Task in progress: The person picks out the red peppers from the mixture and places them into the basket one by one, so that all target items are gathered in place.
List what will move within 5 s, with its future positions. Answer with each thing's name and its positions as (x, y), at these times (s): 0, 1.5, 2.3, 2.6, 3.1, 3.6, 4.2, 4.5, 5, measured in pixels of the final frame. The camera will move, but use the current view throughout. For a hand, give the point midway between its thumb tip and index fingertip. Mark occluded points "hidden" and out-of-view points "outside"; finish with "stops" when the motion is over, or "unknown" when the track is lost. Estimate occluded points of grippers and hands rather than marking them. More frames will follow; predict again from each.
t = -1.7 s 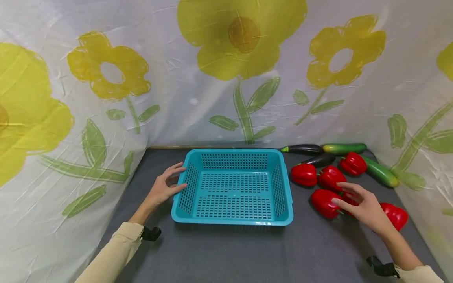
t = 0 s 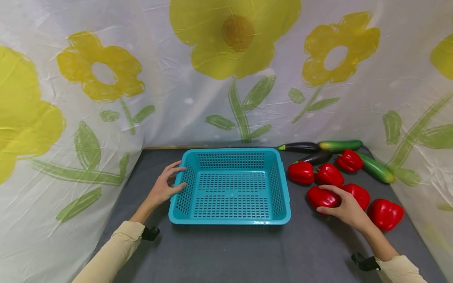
red bell pepper: (322, 199) (308, 184) (307, 177) (304, 174) (288, 166) (276, 163) (259, 161) (255, 160) (246, 162)
right hand: (309, 196) (301, 180) (302, 175) (298, 171) (284, 161) (271, 158) (253, 155) (247, 155) (240, 155)

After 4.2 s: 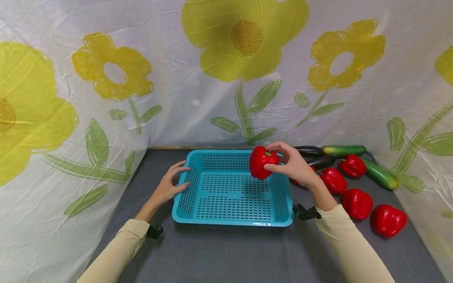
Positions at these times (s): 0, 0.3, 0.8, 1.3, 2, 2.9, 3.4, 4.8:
red bell pepper: (263, 163) (259, 162) (250, 163) (240, 164) (228, 167) (219, 171) (217, 175) (215, 180)
right hand: (258, 157) (252, 156) (245, 157) (234, 156) (224, 158) (214, 164) (211, 167) (210, 172)

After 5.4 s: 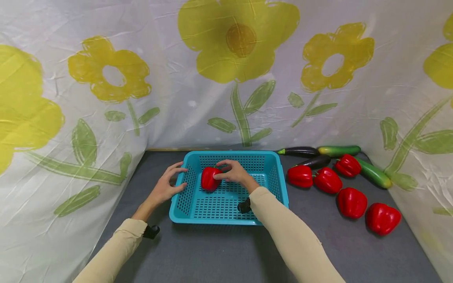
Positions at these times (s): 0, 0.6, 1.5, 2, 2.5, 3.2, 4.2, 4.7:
right hand: (208, 170) (218, 166) (245, 156) (267, 159) (285, 164) (302, 164) (316, 168) (314, 171)

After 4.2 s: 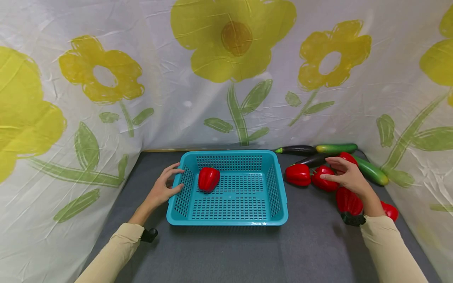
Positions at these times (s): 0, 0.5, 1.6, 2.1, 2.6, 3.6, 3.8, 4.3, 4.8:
red bell pepper: (326, 178) (325, 178) (327, 175) (329, 170) (329, 165) (321, 158) (317, 158) (302, 157) (289, 156)
right hand: (314, 166) (312, 169) (315, 167) (317, 161) (320, 157) (314, 154) (310, 153) (298, 152) (284, 149)

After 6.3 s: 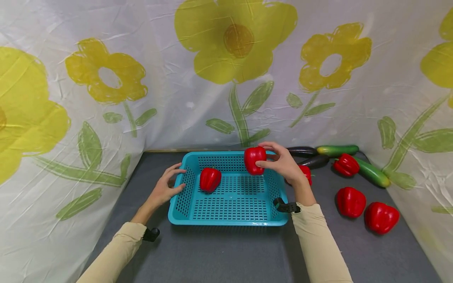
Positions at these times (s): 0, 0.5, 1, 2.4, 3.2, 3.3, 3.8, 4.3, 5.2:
red bell pepper: (256, 160) (245, 166) (238, 167) (232, 173) (230, 177) stops
right hand: (250, 153) (241, 159) (233, 161) (226, 166) (224, 170) (224, 171) (225, 172) (225, 172) (229, 168)

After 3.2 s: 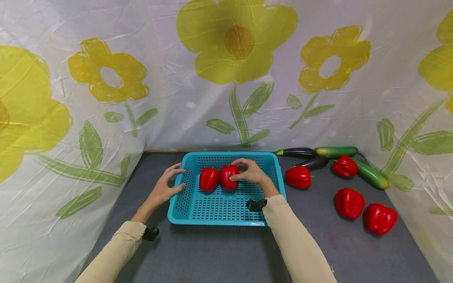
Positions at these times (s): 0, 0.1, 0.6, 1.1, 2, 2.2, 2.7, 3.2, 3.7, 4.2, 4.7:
right hand: (223, 171) (223, 171) (224, 172) (225, 173) (229, 168) (230, 164) (238, 160) (248, 157) (261, 157) (275, 160) (289, 164)

